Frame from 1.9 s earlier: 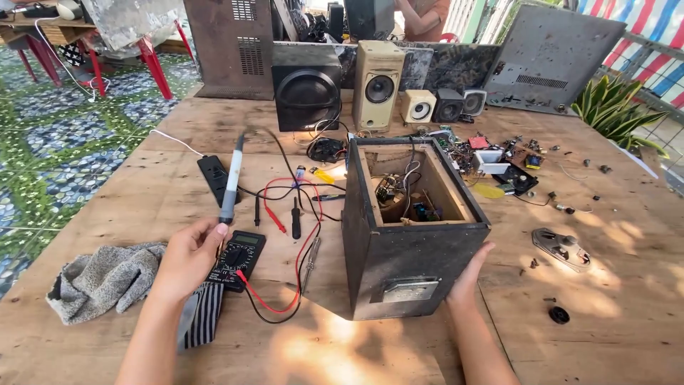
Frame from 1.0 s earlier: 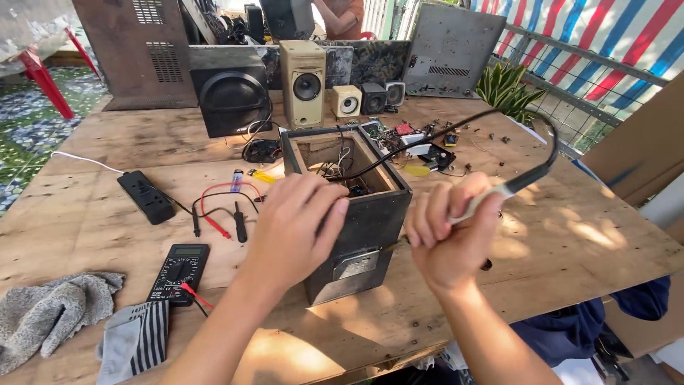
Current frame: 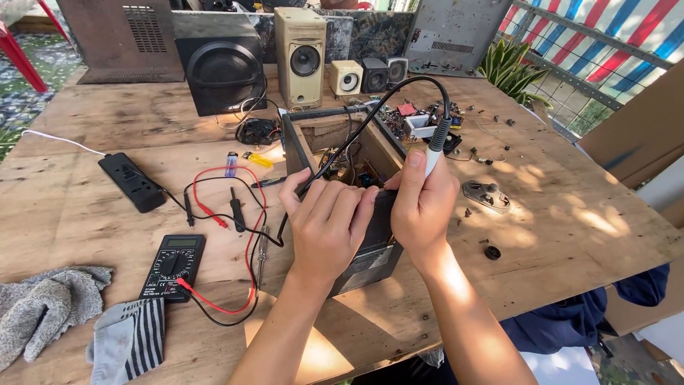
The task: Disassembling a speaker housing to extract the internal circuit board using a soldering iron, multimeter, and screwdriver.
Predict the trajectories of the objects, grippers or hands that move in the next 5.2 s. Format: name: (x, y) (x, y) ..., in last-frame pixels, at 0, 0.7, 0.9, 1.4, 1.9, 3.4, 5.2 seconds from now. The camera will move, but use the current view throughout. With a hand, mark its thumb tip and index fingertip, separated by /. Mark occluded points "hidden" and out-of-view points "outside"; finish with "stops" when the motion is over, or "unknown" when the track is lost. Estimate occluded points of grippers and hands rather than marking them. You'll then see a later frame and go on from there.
soldering iron with white and grey handle: (430, 168) (415, 161) (436, 173) (444, 194) (442, 190) (393, 201) (33, 237)
left hand: (373, 186)/(364, 202) (372, 185)/(363, 206) (373, 186)/(368, 207) (375, 187)/(365, 208) (376, 189)/(367, 212) (353, 293)/(345, 295) (170, 264)/(162, 260)
right hand: (424, 156)/(399, 183) (423, 152)/(399, 178) (444, 164)/(409, 187) (486, 168)/(461, 185) (482, 160)/(457, 183) (436, 179)/(394, 216) unknown

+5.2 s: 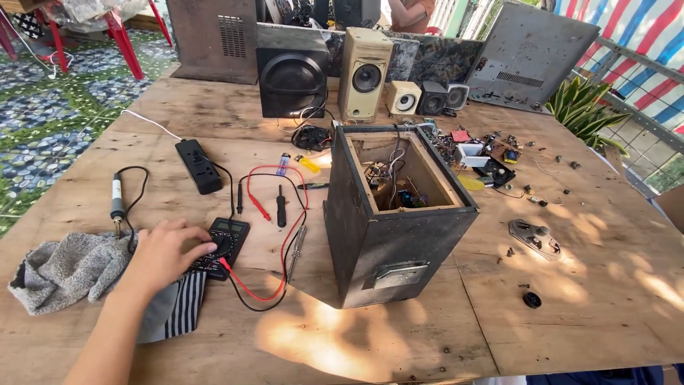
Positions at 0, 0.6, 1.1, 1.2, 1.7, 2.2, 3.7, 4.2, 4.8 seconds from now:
open black wooden speaker housing: (393, 217) (393, 217) (393, 217) (393, 217) (388, 214) (387, 215) (410, 272) (409, 270) (410, 259)
clear-handled tester screwdriver: (296, 249) (296, 249) (306, 229) (360, 277) hidden hidden (560, 289) (562, 275) (559, 267)
left hand: (218, 244)/(212, 240) (255, 244)/(255, 237) (313, 251)/(303, 252) (353, 305)/(343, 307) (411, 294)/(416, 280) (389, 271)/(398, 262) (332, 303)/(312, 241) (330, 311)/(315, 261) (330, 300)/(314, 258)

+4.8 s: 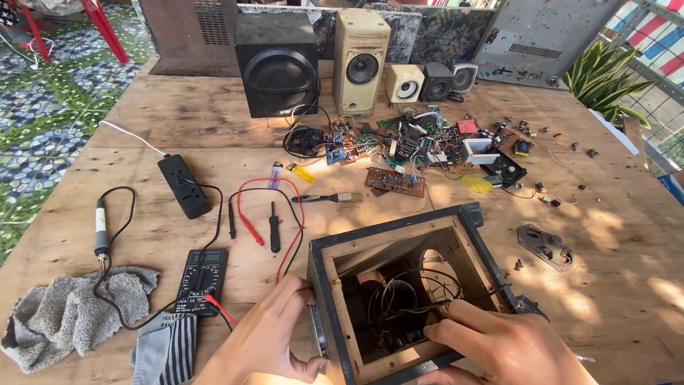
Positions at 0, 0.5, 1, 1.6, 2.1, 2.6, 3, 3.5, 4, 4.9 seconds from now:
open black wooden speaker housing: (411, 299) (408, 299) (421, 318) (422, 325) (390, 296) (389, 300) (389, 297) (388, 288) (386, 287) (391, 308)
clear-handled tester screwdriver: (579, 358) (577, 359) hidden hidden hidden (439, 243) (419, 235) (401, 235) (406, 229) outside
left hand: (327, 360)/(309, 309) (330, 355)/(312, 303) (330, 373)/(314, 316) outside/(315, 314) outside/(311, 314) (309, 377)/(272, 284) (334, 366)/(286, 278) (343, 356)/(293, 271) (352, 372)/(287, 274) outside/(319, 357)
right hand: (427, 365)/(428, 338) (428, 363)/(434, 342) (463, 367)/(449, 383) outside/(453, 376) (380, 335)/(374, 298) (392, 307)/(389, 297) (370, 309)/(387, 294) (362, 311)/(369, 292) (364, 302)/(373, 292) unknown

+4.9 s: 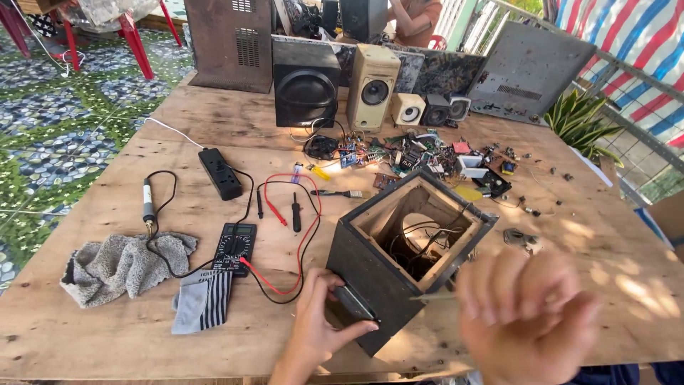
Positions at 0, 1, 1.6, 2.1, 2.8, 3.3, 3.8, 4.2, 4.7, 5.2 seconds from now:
open black wooden speaker housing: (401, 257) (403, 262) (413, 259) (414, 258) (408, 255) (410, 266) (401, 269) (423, 302) (418, 284) (402, 278)
clear-handled tester screwdriver: (449, 296) (391, 333) (394, 332) (412, 348) (411, 338) (406, 313) (429, 366) (432, 363) (421, 358) (408, 346)
left hand: (376, 326)/(344, 288) (375, 331)/(322, 293) (381, 335)/(330, 296) (380, 335)/(329, 295) (381, 333)/(333, 289) (407, 353)/(339, 289) (383, 344)/(335, 296) (403, 347)/(373, 261) (482, 324)/(427, 295) (441, 295)/(413, 290)
right hand: (588, 300)/(527, 316) (427, 377)/(410, 357) (426, 374)/(418, 375) (453, 378)/outside (439, 366)/(437, 360) (412, 313)/(406, 306) outside/(432, 359) (444, 380)/(444, 364) (472, 379)/(470, 379) (491, 353)/(456, 379)

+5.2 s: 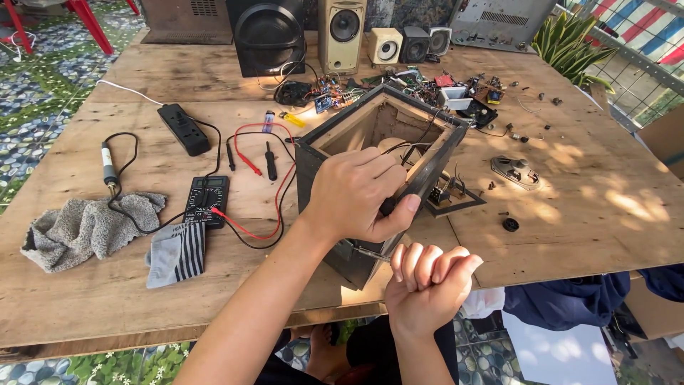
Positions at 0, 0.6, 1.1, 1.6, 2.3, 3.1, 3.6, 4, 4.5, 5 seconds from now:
clear-handled tester screwdriver: (387, 259) (390, 255) (394, 253) (389, 252) (392, 254) (396, 277) (386, 293) (376, 302) (383, 286) (386, 278)
left hand: (415, 193)/(384, 194) (406, 188)/(385, 188) (425, 193)/(392, 194) (421, 196)/(393, 194) (418, 188)/(388, 189) (416, 181)/(384, 187) (420, 181)/(387, 188) (429, 190)/(384, 191) (420, 180)/(388, 188) (422, 182)/(389, 190)
right hand: (475, 251)/(439, 283) (474, 236)/(443, 269) (491, 254)/(450, 274) (476, 227)/(442, 265) (475, 241)/(443, 269) (446, 283)/(421, 290) (401, 294)/(389, 293) (388, 319)/(365, 324) (393, 300)/(378, 292) (397, 293)/(398, 298)

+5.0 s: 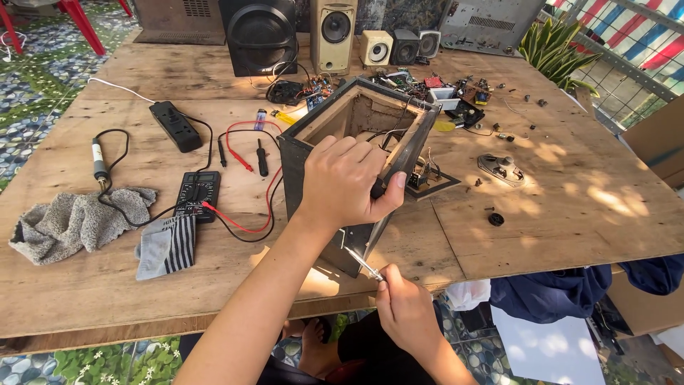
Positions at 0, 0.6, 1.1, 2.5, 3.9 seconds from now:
clear-handled tester screwdriver: (371, 269) (369, 265) (370, 264) (370, 258) (378, 234)
right hand: (382, 284)/(383, 289) (369, 272)/(392, 284) (371, 268)/(397, 281) (375, 268)/(395, 278) (388, 244)/(407, 247)

